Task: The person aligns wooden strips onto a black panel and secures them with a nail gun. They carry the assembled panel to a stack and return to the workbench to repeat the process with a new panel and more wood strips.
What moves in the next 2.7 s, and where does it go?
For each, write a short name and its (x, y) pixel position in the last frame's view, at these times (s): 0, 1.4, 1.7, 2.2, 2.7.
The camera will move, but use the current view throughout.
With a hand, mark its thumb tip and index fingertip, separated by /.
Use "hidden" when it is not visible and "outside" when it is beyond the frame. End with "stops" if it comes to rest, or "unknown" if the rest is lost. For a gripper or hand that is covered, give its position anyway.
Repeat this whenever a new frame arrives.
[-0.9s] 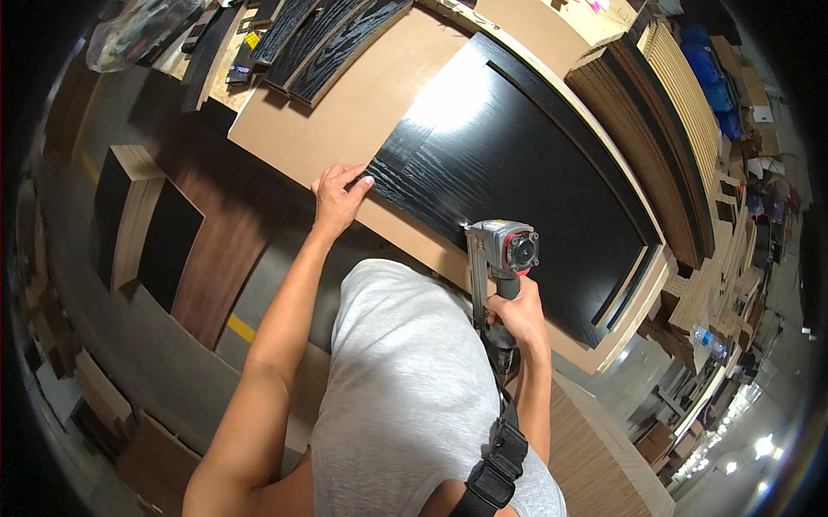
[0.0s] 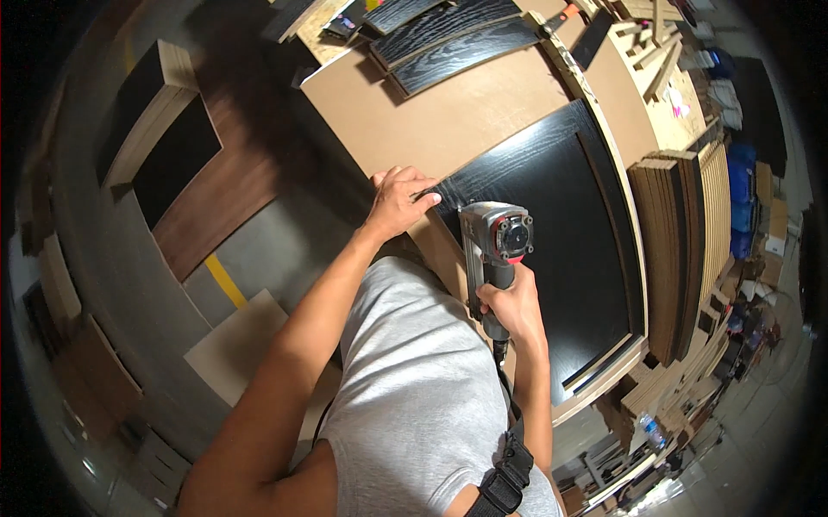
gray pneumatic nail gun: (495, 255) (491, 233) (488, 232) (558, 361) (563, 414)
left hand: (436, 201)/(436, 184) (436, 197)/(437, 182) (436, 196)/(436, 181) (428, 182)/(415, 166) (413, 154)/(405, 140)
right hand: (485, 290)/(486, 277) (485, 268)/(485, 258) (482, 272)/(484, 252) (540, 379)/(548, 367) (545, 419)/(554, 416)

